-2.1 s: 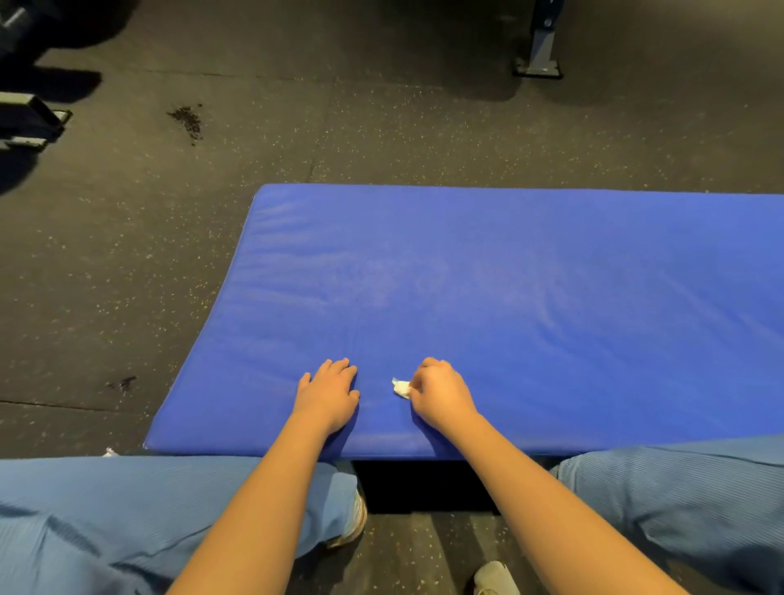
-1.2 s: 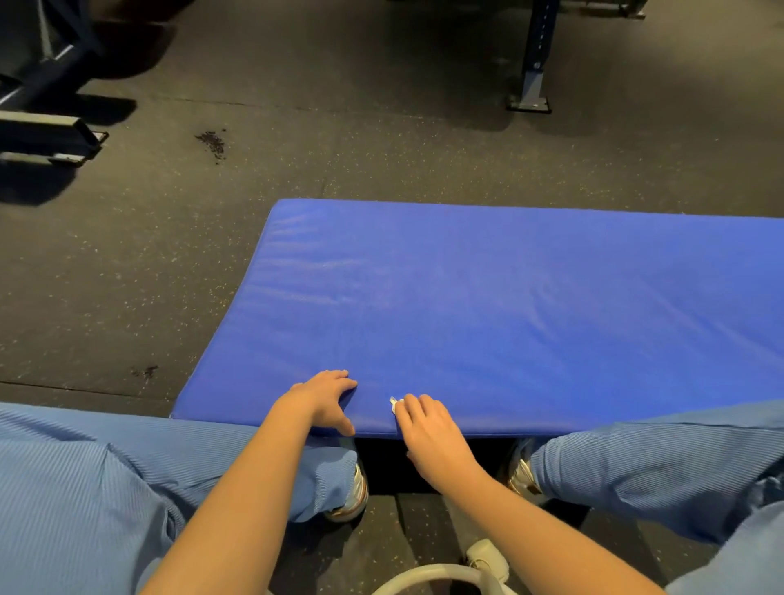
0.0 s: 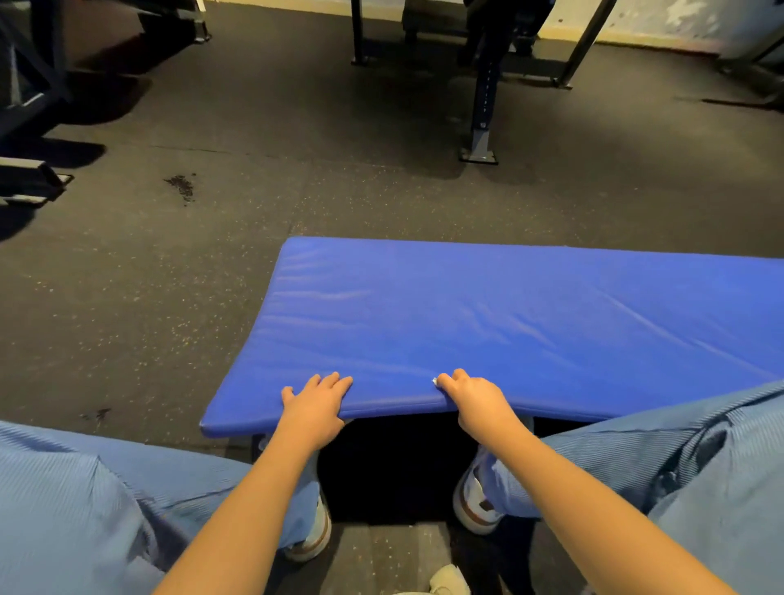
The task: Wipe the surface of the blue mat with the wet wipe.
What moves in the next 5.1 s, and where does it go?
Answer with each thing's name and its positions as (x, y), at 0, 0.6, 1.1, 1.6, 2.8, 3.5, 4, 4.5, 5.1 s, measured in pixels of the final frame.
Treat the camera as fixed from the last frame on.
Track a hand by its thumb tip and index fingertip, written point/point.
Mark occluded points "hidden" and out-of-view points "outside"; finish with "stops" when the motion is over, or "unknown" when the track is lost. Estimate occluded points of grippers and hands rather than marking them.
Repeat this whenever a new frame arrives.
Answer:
crumpled white wet wipe: (436, 382) (465, 416) (437, 413) (421, 404) (417, 376) (404, 350) (415, 328) (390, 323) (401, 288)
blue padded gym mat: (521, 329) (537, 348) (412, 308) stops
left hand: (340, 414)/(348, 374) (377, 452)/(375, 408) (369, 419)/(364, 408) (365, 412)/(361, 395) (356, 386)/(349, 369) (360, 371)/(352, 361) (358, 344)/(351, 328) (359, 315)/(353, 307) (360, 316)/(347, 306)
right hand: (467, 397)/(443, 378) (471, 408)/(476, 417) (439, 406)/(449, 416) (423, 403)/(427, 409) (428, 377)/(428, 384) (416, 355)/(413, 357) (424, 332)/(421, 335) (399, 328)/(396, 331) (410, 292)/(408, 293)

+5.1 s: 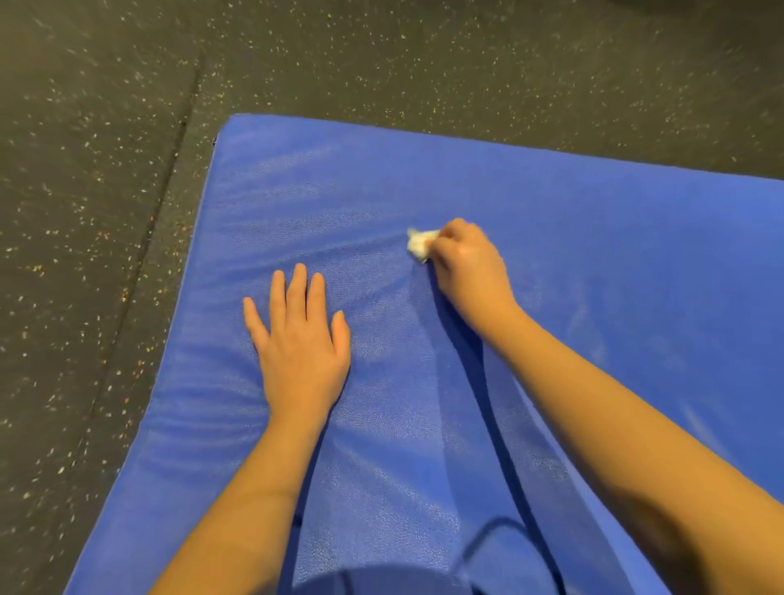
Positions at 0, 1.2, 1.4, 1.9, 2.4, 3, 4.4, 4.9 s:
crumpled white wet wipe: (421, 244) (431, 156) (377, 151) (338, 151) (358, 182) (393, 223) (370, 409) (410, 426)
left hand: (334, 313)/(310, 280) (331, 315)/(308, 283) (331, 317)/(308, 284) (331, 314)/(308, 285) (329, 315)/(308, 285) (329, 313)/(309, 284) (316, 414)/(309, 364) (305, 454)/(301, 403)
right hand: (440, 254)/(435, 255) (453, 165)/(451, 179) (396, 167)/(388, 168) (363, 155)/(353, 158) (371, 186)/(371, 198) (407, 222)/(405, 234) (393, 410)/(398, 427) (434, 434)/(430, 463)

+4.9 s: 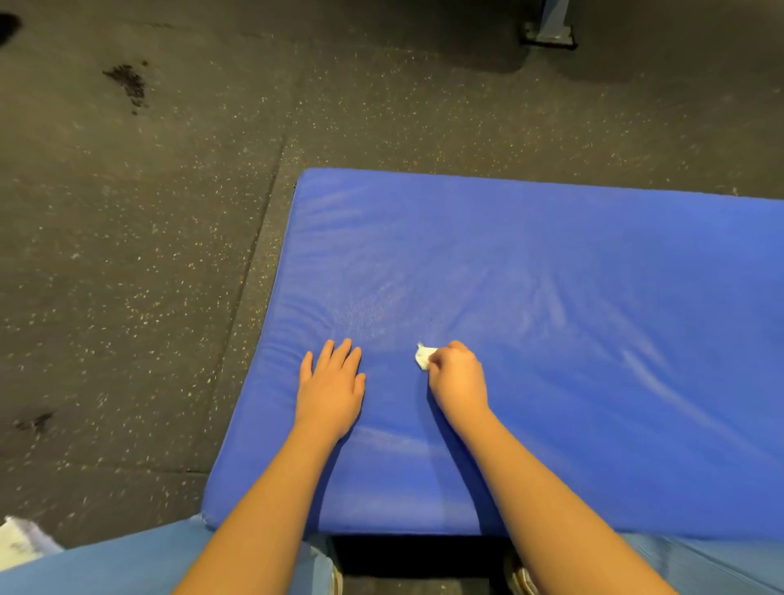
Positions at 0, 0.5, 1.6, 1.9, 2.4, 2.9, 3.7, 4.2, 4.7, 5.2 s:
crumpled white wet wipe: (425, 356) (371, 421) (389, 502) (389, 479) (464, 456) (438, 450) (334, 449) (322, 474) (362, 438) (374, 394)
blue padded gym mat: (521, 356) (521, 356) (521, 356) (588, 362) (627, 348) (608, 349) (567, 347) stops
left hand: (359, 368)/(355, 342) (344, 404)/(342, 374) (332, 450)/(329, 417) (285, 444)/(258, 417) (331, 425)/(310, 393) (306, 416)/(304, 404) (289, 385)/(300, 410) (280, 387)/(301, 412) (290, 375)/(305, 402) (306, 342)/(328, 363)
right hand: (442, 361)/(439, 379) (389, 418)/(389, 427) (403, 529)/(413, 531) (413, 542)/(407, 524) (506, 540)/(483, 499) (444, 469)/(440, 465) (346, 453)/(352, 455) (338, 483)/(340, 482) (377, 445)/(380, 453) (380, 397)/(382, 409)

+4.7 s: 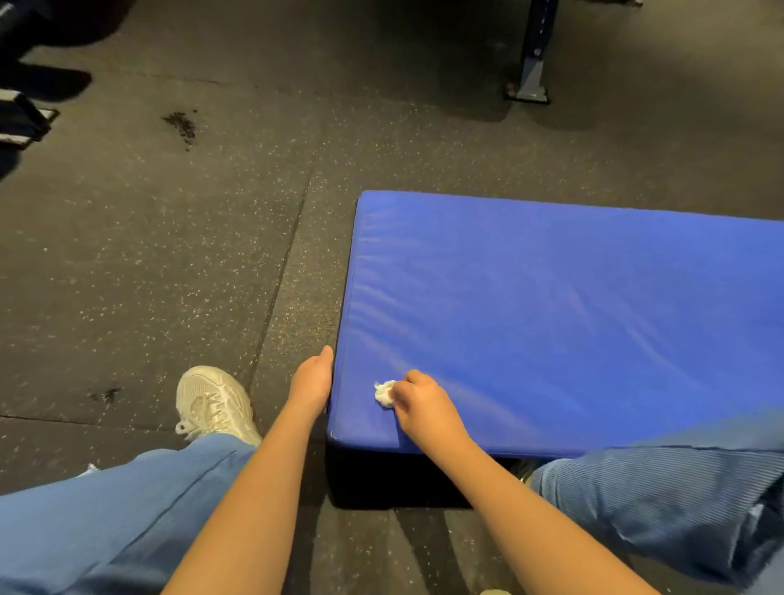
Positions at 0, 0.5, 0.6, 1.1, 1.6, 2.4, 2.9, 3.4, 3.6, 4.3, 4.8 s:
crumpled white wet wipe: (385, 394) (393, 364) (384, 369) (376, 341) (388, 337) (422, 289) (403, 278) (403, 242) (368, 266) (384, 208) (403, 224)
blue padded gym mat: (564, 325) (564, 325) (564, 325) (512, 330) (493, 302) (508, 315) (496, 305) (486, 288) (478, 284) (476, 265) (480, 268)
left hand: (326, 348)/(337, 370) (337, 325)/(352, 345) (338, 315)/(353, 336) (340, 305)/(350, 324) (345, 305)/(344, 301) (354, 277)/(357, 284) (352, 279)/(360, 270) (360, 234)/(366, 247) (360, 230)/(369, 235) (361, 222)/(365, 223) (375, 199)/(378, 204)
right hand: (397, 397)/(399, 406) (398, 365)/(399, 376) (393, 374)/(392, 384) (383, 341)/(391, 348) (393, 327)/(392, 329) (427, 294)/(427, 303) (407, 284)/(406, 292) (410, 244)/(411, 252) (377, 268)/(381, 277) (392, 214)/(391, 218) (412, 232)/(413, 236)

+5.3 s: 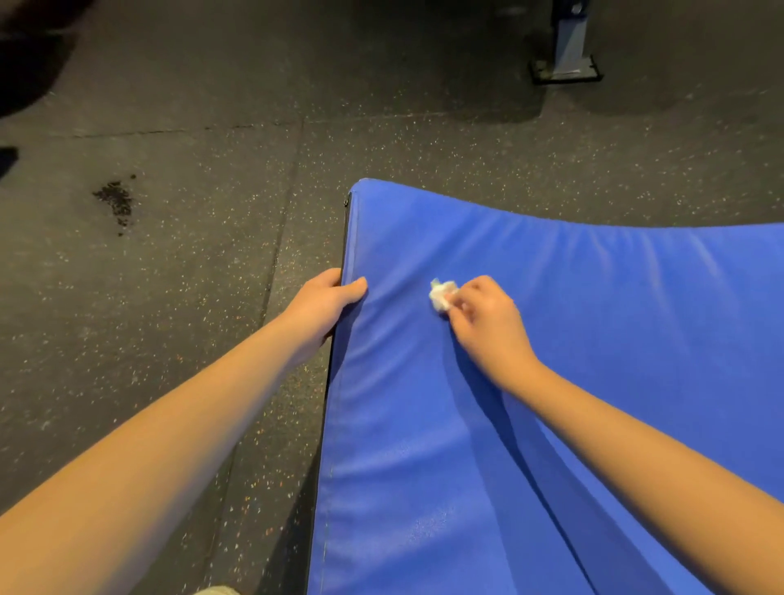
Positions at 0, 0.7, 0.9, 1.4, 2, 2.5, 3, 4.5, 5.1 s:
crumpled white wet wipe: (442, 296) (375, 272) (404, 213) (429, 174) (390, 176) (437, 207) (469, 222) (343, 400) (333, 469)
blue padded gym mat: (564, 374) (549, 350) (560, 338) (537, 369) (522, 377) (571, 346) (587, 343) (537, 395) (567, 449)
left hand: (369, 278)/(372, 278) (364, 307)/(375, 286) (374, 300)/(372, 281) (380, 200)/(371, 220) (373, 199)/(391, 209) (372, 201)/(377, 175) (370, 211)/(387, 188) (344, 336)/(362, 336) (323, 435)/(336, 421)
right hand: (454, 301)/(455, 317) (388, 278)/(382, 279) (408, 217)/(397, 222) (437, 175)/(427, 190) (406, 193)/(396, 190) (444, 220)/(434, 227) (482, 233)/(469, 240) (370, 409)/(356, 412) (355, 482)/(347, 483)

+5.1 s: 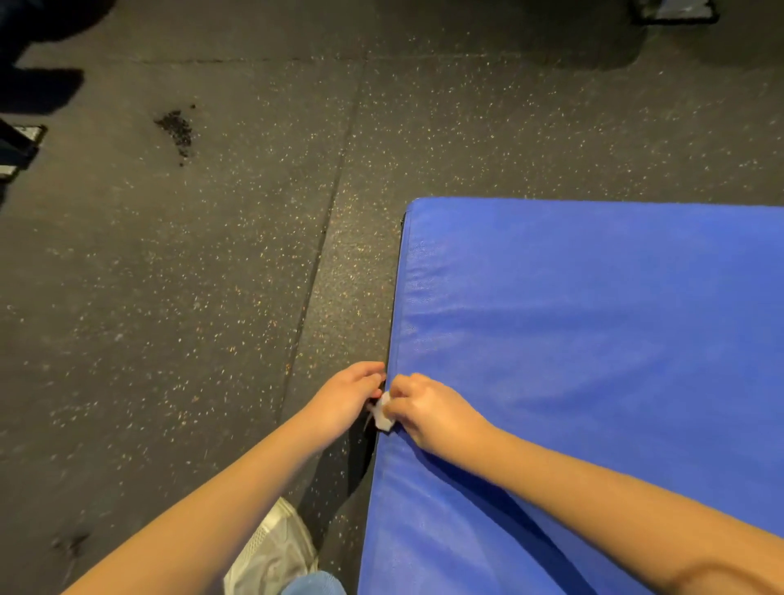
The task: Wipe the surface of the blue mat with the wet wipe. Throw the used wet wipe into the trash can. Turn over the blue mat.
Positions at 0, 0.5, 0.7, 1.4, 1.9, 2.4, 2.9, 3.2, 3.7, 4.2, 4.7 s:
crumpled white wet wipe: (382, 412) (386, 492) (376, 552) (417, 585) outside outside hidden outside hidden hidden hidden
blue padded gym mat: (582, 393) (582, 393) (582, 393) (582, 393) (582, 393) (582, 393) (582, 393) (582, 393) (582, 393) (582, 393) outside
left hand: (374, 380)/(387, 368) (371, 441)/(382, 428) (369, 483)/(385, 466) (397, 586)/(397, 575) outside outside unknown
right hand: (403, 426)/(396, 426) (403, 494)/(398, 502) (402, 556)/(392, 571) outside/(433, 591) outside outside unknown

